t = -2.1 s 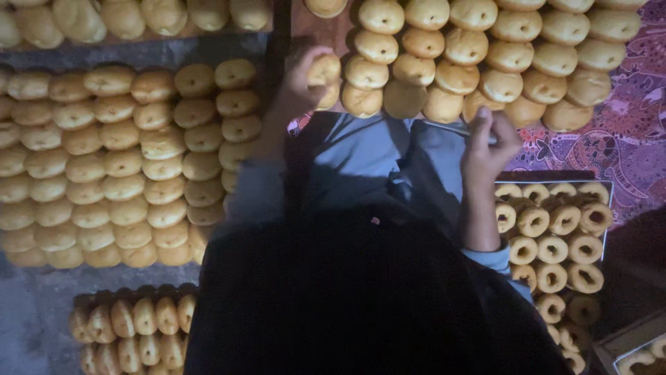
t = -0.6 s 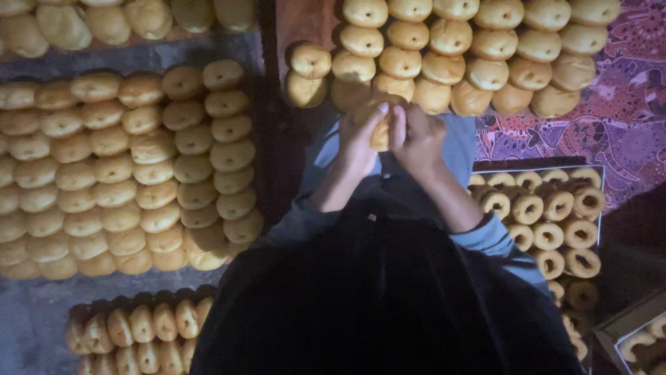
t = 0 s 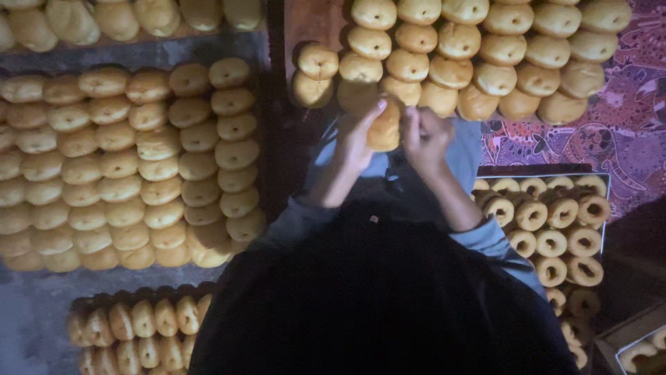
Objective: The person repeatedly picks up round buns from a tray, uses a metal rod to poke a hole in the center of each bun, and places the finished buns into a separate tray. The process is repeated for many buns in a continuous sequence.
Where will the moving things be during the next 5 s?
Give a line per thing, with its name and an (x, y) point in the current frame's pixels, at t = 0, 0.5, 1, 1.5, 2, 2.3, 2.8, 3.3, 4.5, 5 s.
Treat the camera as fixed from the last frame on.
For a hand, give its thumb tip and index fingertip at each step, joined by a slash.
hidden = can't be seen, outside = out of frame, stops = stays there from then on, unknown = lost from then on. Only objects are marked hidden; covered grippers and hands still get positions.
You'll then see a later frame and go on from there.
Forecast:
round golden bun: (383, 125) (380, 112) (321, 31) (324, 25) stops
round golden bun: hidden hidden hidden outside (349, 56) (375, 103) (400, 141) (393, 143) outside outside
thin metal rod: hidden hidden (451, 108) (481, 144) (424, 120) (413, 117) (420, 114) (408, 117) (481, 125) (443, 129)
left hand: (380, 107)/(386, 99) (392, 138)/(385, 99) (307, 39)/(323, 15) outside (326, 32)/(345, 26) (362, 84)/(375, 69) (404, 119)/(413, 108) (393, 119)/(400, 109) outside outside
right hand: (411, 107)/(409, 124) (409, 93)/(410, 106) (490, 89)/(475, 110) (516, 132)/(502, 150) (454, 106)/(445, 120) (443, 112)/(437, 118) (431, 125)/(426, 130) (412, 121)/(414, 134) (518, 111)/(502, 126) (477, 115)/(465, 130)

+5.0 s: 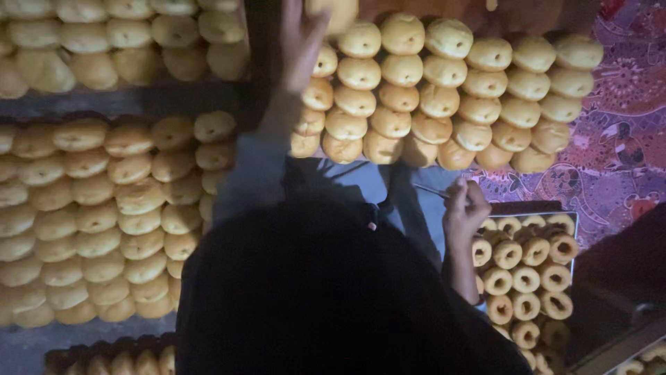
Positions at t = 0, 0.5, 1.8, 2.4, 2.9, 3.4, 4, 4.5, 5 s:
round golden bun: (334, 12) (375, 173) (405, 200) (417, 207) (347, 72) (314, 1) (285, 5) stops
thin metal rod: (431, 190) (410, 197) (425, 180) (544, 269) hidden hidden hidden (457, 254) hidden
reddish-brown wooden tray board: (437, 68) (437, 68) (437, 68) (437, 68) (437, 68) (437, 68) (424, 38) (474, 103) (493, 130)
left hand: (320, 24)/(313, 2) (364, 167)/(379, 151) (409, 194)/(411, 181) (424, 231)/(438, 196) (353, 104)/(355, 59) (302, 13)/outside (255, 83)/(256, 87) (282, 63)/(283, 71) (356, 3)/(352, 4)
right hand: (463, 180)/(452, 192) (444, 199)/(435, 203) (437, 186)/(436, 196) (538, 278)/(543, 283) (484, 271)/(491, 271) (558, 182)/(559, 185) (563, 115)/(546, 112) (557, 158)/(545, 153) (549, 166)/(540, 157)

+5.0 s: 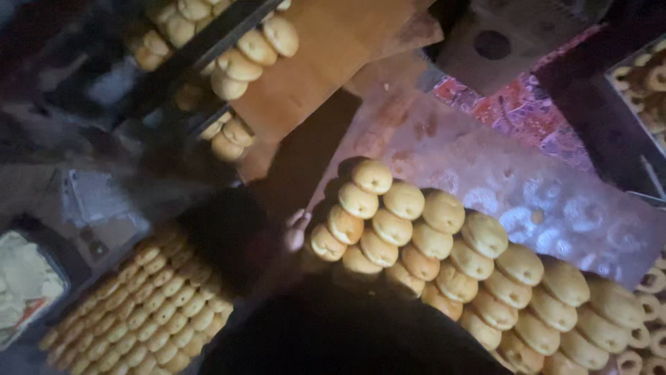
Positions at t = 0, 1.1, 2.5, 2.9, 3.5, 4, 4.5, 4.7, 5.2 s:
reddish-brown wooden tray board: (484, 240) (398, 78) outside outside stops
left hand: (305, 222)/(305, 219) (118, 49)/(97, 31) (268, 40)/(253, 28) (315, 123)/(312, 117) (510, 59)/(504, 56) outside (362, 99)/(359, 103) (361, 104)/(358, 105) (403, 102)/(401, 98)
right hand: (569, 249)/(555, 240) (540, 150)/(524, 144) outside/(462, 3) (358, 206)/(354, 194) (467, 217)/(459, 200) (469, 285)/(463, 263) (459, 235)/(466, 221) (473, 224)/(481, 218) (486, 227)/(497, 223)

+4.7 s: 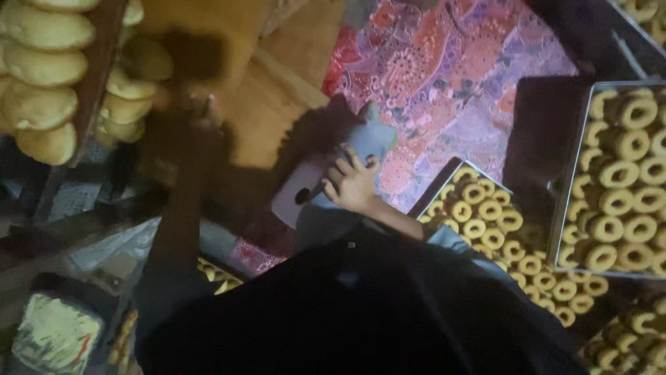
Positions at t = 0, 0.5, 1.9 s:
left hand: (205, 125)/(205, 127) (239, 110)/(238, 108) (498, 38)/(501, 13)
right hand: (325, 182)/(328, 174) (338, 180)/(344, 174) outside

